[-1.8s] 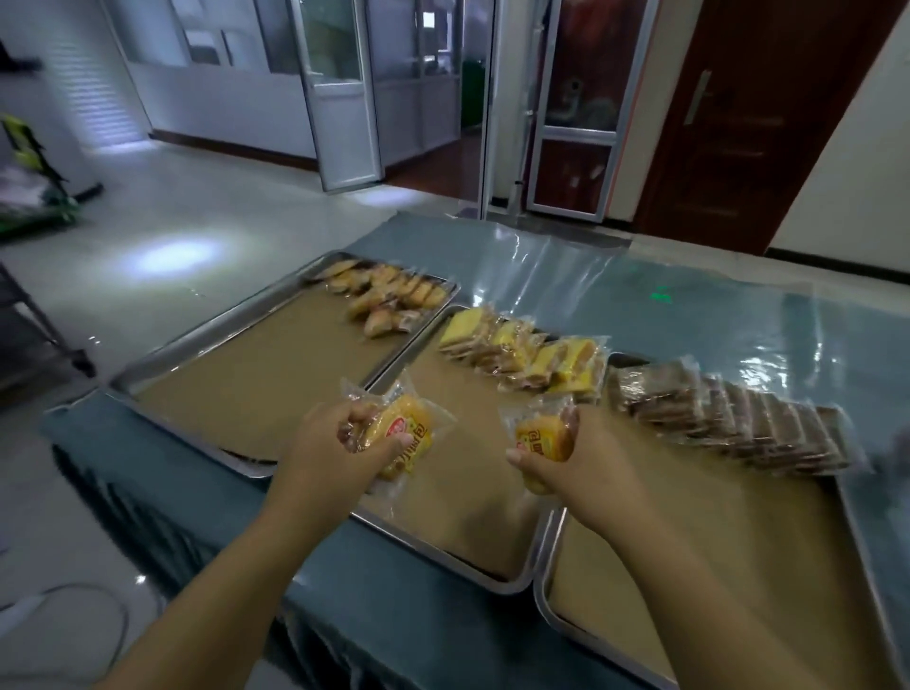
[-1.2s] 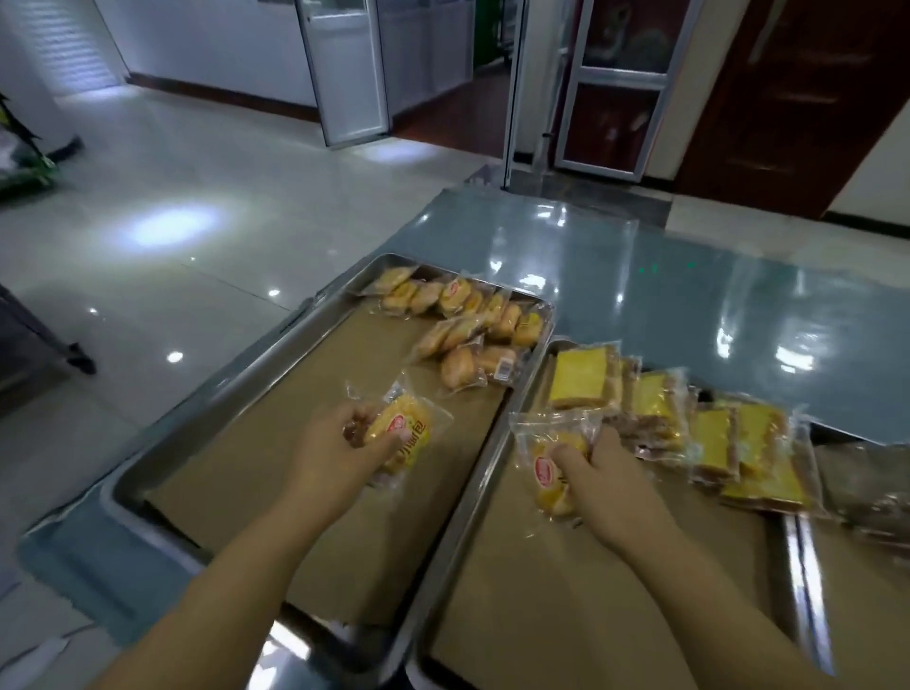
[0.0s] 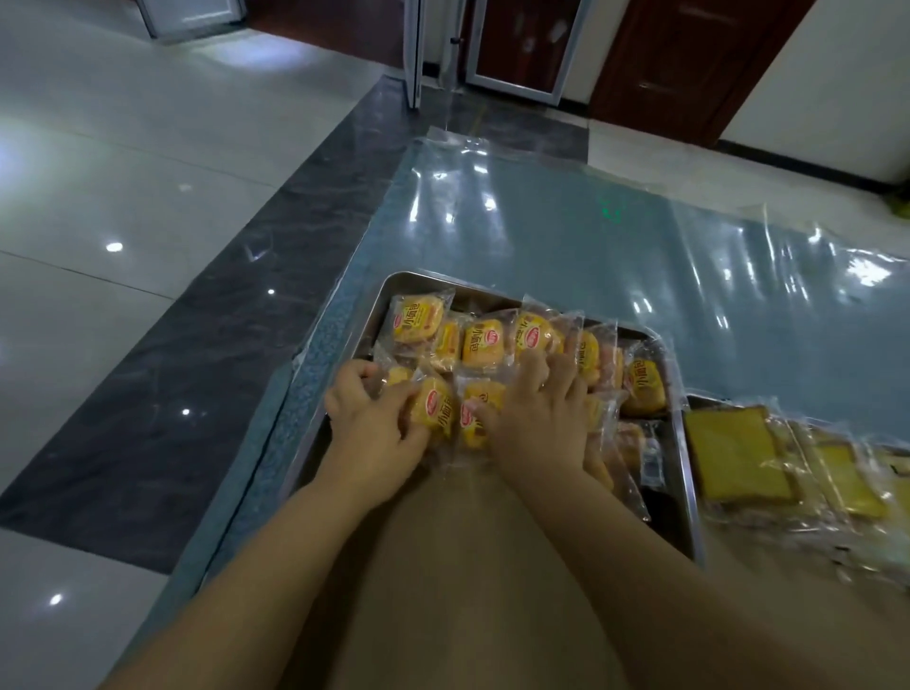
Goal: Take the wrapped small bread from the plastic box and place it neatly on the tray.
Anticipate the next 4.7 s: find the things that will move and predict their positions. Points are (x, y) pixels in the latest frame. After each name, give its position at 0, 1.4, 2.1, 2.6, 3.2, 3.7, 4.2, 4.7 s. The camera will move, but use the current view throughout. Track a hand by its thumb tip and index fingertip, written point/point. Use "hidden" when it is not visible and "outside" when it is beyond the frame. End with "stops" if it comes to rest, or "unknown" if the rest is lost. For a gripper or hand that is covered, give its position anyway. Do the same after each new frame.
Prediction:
left hand: (427, 421)/(419, 380) (574, 613)/(570, 541) outside outside unknown
right hand: (469, 400)/(522, 349) (726, 637)/(733, 559) outside outside outside outside outside outside

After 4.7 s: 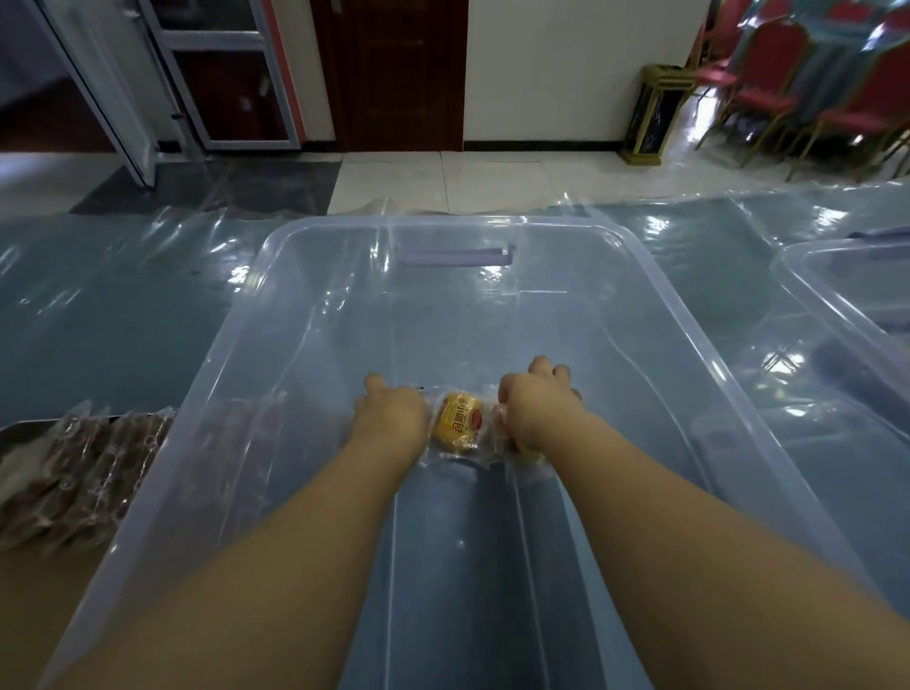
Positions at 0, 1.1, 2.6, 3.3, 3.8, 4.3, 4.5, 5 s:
wrapped small bread: hidden (405, 444) outside hidden hidden hidden outside outside
wrapped small bread: hidden (404, 479) (53, 563) hidden hidden outside outside outside
wrapped small bread: hidden (531, 448) (430, 396) outside outside outside outside outside
wrapped small bread: (458, 421) (462, 418) (440, 217) hidden outside outside outside outside
wrapped small bread: (509, 427) hidden (505, 251) hidden outside outside outside outside
left hand: (408, 406)/(402, 407) (426, 456)/(411, 399) (163, 431)/outside unknown
right hand: (521, 410)/(509, 390) (491, 429)/(479, 391) (394, 319)/(487, 110) unknown

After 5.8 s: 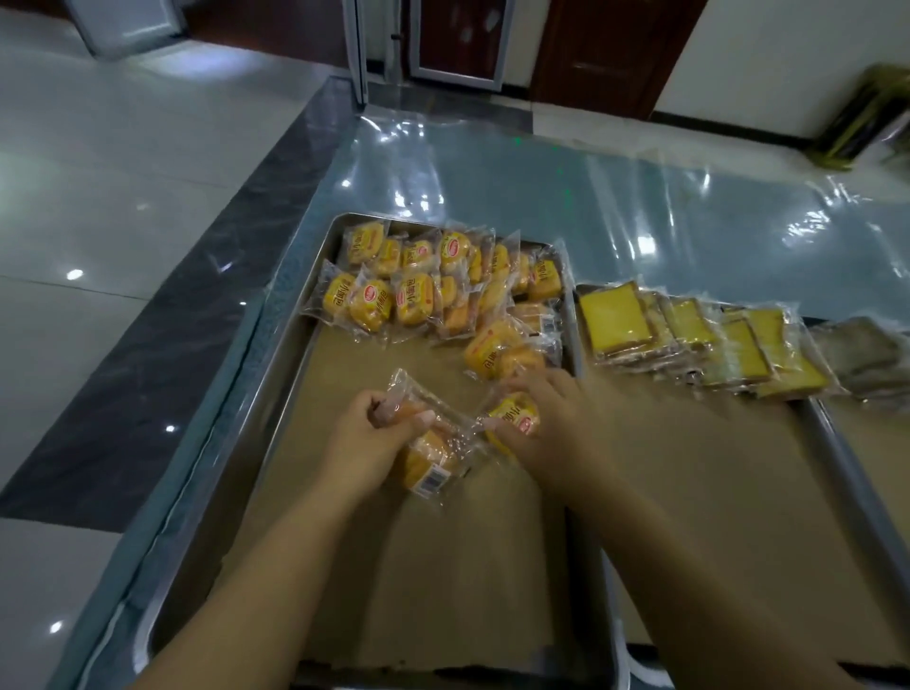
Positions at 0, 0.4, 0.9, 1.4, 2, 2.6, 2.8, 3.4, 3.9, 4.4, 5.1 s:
wrapped small bread: (405, 413) (418, 479) (419, 521) (371, 506) (405, 530) (415, 576) (413, 594) (406, 602) stops
wrapped small bread: (431, 460) (452, 513) (533, 493) (502, 552) (505, 552) (517, 590) (518, 603) (527, 613) stops
wrapped small bread: (512, 420) (515, 424) (515, 424) (515, 424) (515, 424) (515, 424) (515, 424) (515, 424) (518, 415) (477, 435) (390, 449)
wrapped small bread: (520, 364) (520, 364) (520, 364) (520, 364) (520, 364) (520, 364) (520, 364) (520, 364) (520, 364) (520, 364) (491, 442)
left hand: (431, 417)/(408, 409) (441, 476)/(422, 473) (394, 503)/(397, 509) (380, 510)/(385, 487) (391, 547)/(391, 497) (421, 597)/(417, 547) (416, 621)/(410, 556) (452, 539)/(446, 508) (501, 431)/(493, 374) (458, 432)/(477, 397) (401, 476)/(367, 453)
right hand: (487, 424)/(503, 389) (479, 525)/(489, 514) (554, 521)/(572, 523) (541, 596)/(531, 589) (522, 582)/(512, 527) (521, 615)/(525, 554) (525, 635)/(524, 568) (530, 557)/(537, 523) (552, 454)/(564, 447) (537, 378)/(569, 346) (507, 453)/(497, 440)

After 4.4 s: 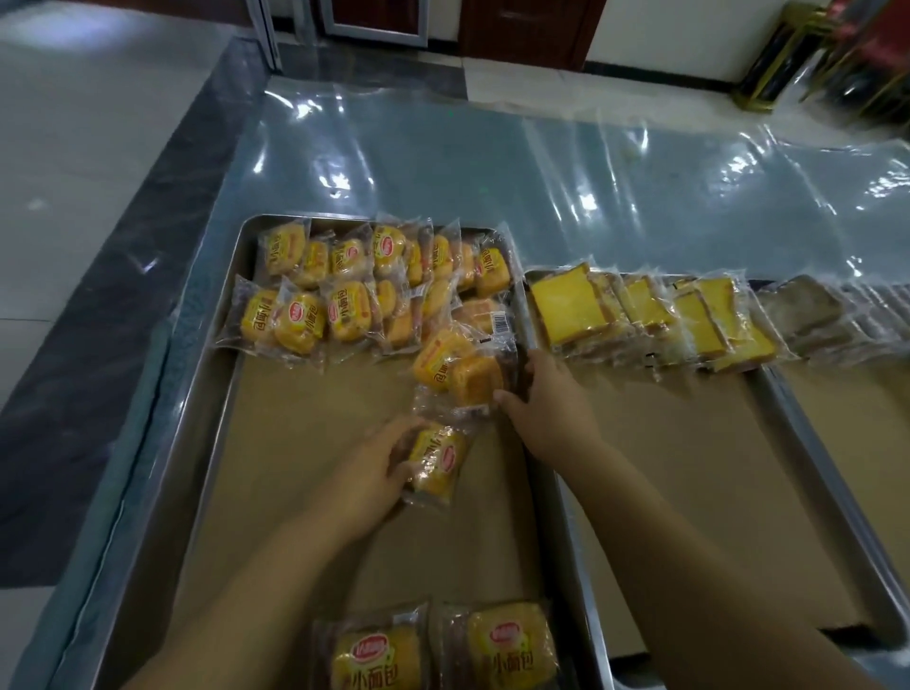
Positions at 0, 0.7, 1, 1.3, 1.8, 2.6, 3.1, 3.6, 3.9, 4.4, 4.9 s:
wrapped small bread: (437, 460) (339, 493) (351, 495) (330, 512) (250, 601) (236, 682) stops
wrapped small bread: (442, 357) (442, 357) (442, 357) (442, 357) (442, 357) (442, 357) (442, 357) (435, 372) (433, 405) (387, 537) (360, 567)
wrapped small bread: (476, 377) (451, 470) (464, 489) (451, 489) (436, 499) (300, 536) (281, 556) (272, 557) (275, 554) (271, 558) (270, 562)
left hand: (415, 459)/(431, 419) (355, 526)/(314, 502) (358, 532)/(354, 484) (348, 539)/(339, 488) (262, 645)/(262, 572) (265, 600)/(284, 554) (290, 586)/(285, 538) (284, 535)/(277, 526) (286, 542)/(277, 529) (282, 581)/(276, 529) (280, 589)/(280, 523)
right hand: (494, 388)/(525, 348) (470, 481)/(457, 469) (481, 519)/(470, 474) (447, 514)/(451, 455) (443, 527)/(447, 475) (358, 554)/(332, 505) (424, 484)/(428, 450) (453, 393)/(449, 375) (438, 402)/(450, 393) (385, 506)/(380, 464) (351, 559)/(349, 510)

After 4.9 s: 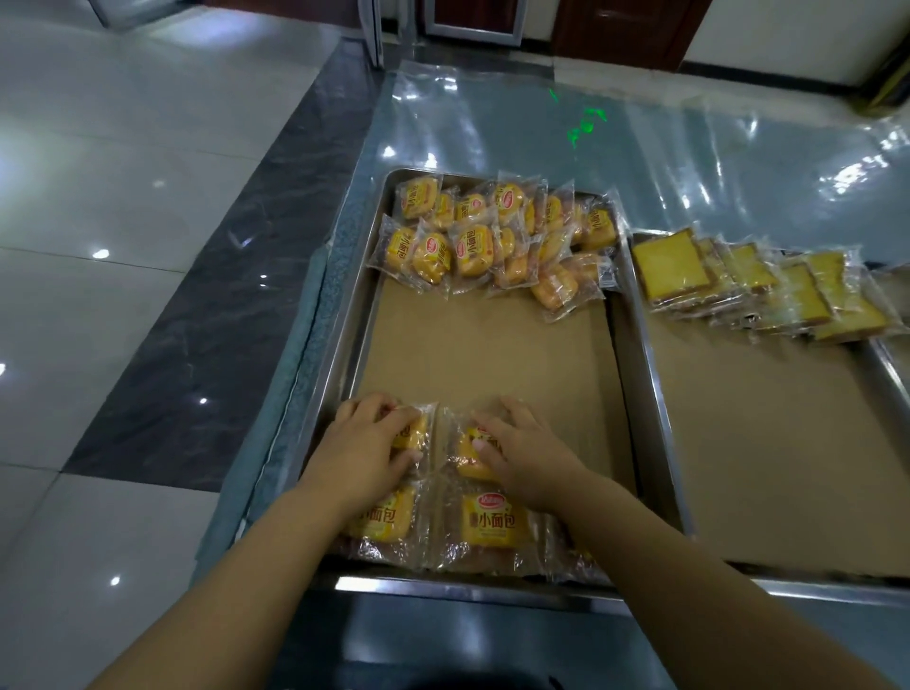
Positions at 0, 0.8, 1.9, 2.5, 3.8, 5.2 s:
wrapped small bread: (475, 249) (475, 249) (475, 249) (475, 249) (475, 249) (498, 263)
wrapped small bread: (556, 287) (555, 277) (561, 326) (557, 358) (574, 452) (586, 488)
wrapped small bread: (506, 242) (506, 242) (487, 325) (483, 332) (441, 356) hidden
wrapped small bread: (515, 267) (515, 267) (515, 267) (515, 267) (515, 267) (541, 299)
left hand: (421, 449)/(420, 402) (476, 296)/(473, 265) (464, 331)/(485, 316) (475, 352)/(473, 313) (426, 364)/(443, 336) (501, 282)/(499, 246)
right hand: (475, 438)/(470, 406) (538, 282)/(546, 277) (608, 333)/(594, 329) (563, 366)/(561, 345) (561, 454)/(549, 413) (551, 307)/(565, 293)

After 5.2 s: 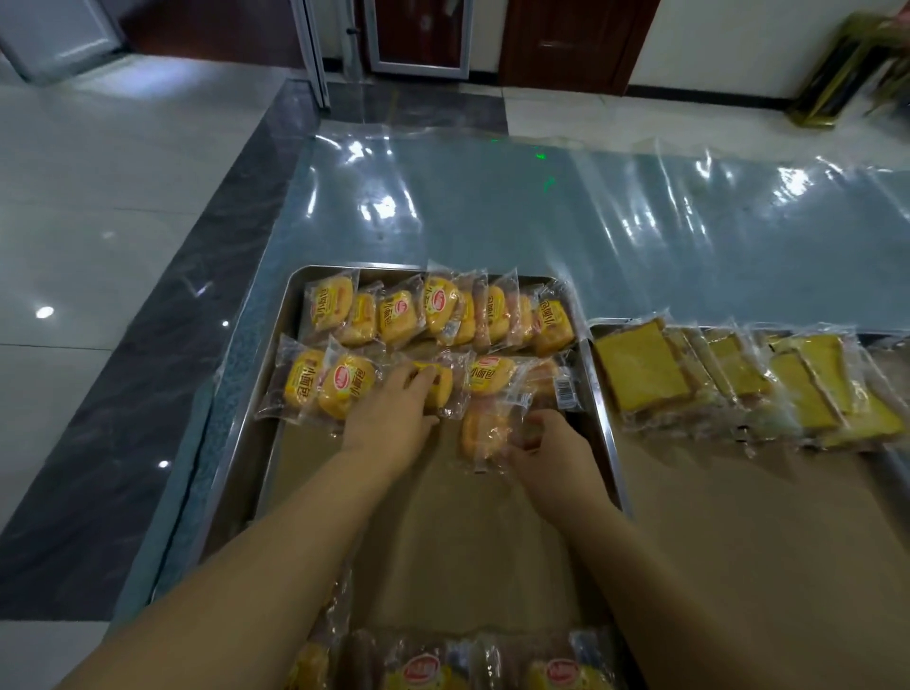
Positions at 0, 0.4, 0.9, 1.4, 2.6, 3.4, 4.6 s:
wrapped small bread: (431, 384) (456, 420) (438, 494) (438, 490) (421, 498) (437, 515) (430, 596)
wrapped small bread: (488, 431) (531, 442) (533, 504) (529, 501) (517, 487) (529, 501) (550, 580)
left hand: (436, 412)/(431, 363) (425, 432)/(452, 397) (414, 522)/(432, 499) (446, 529)/(443, 476) (429, 525)/(417, 465) (436, 536)/(450, 495) (350, 429)/(335, 393)
right hand: (500, 446)/(516, 423) (551, 449)/(548, 423) (591, 565)/(566, 556) (525, 529)/(537, 495) (516, 533)/(494, 495) (545, 547)/(526, 507) (480, 415)/(495, 383)

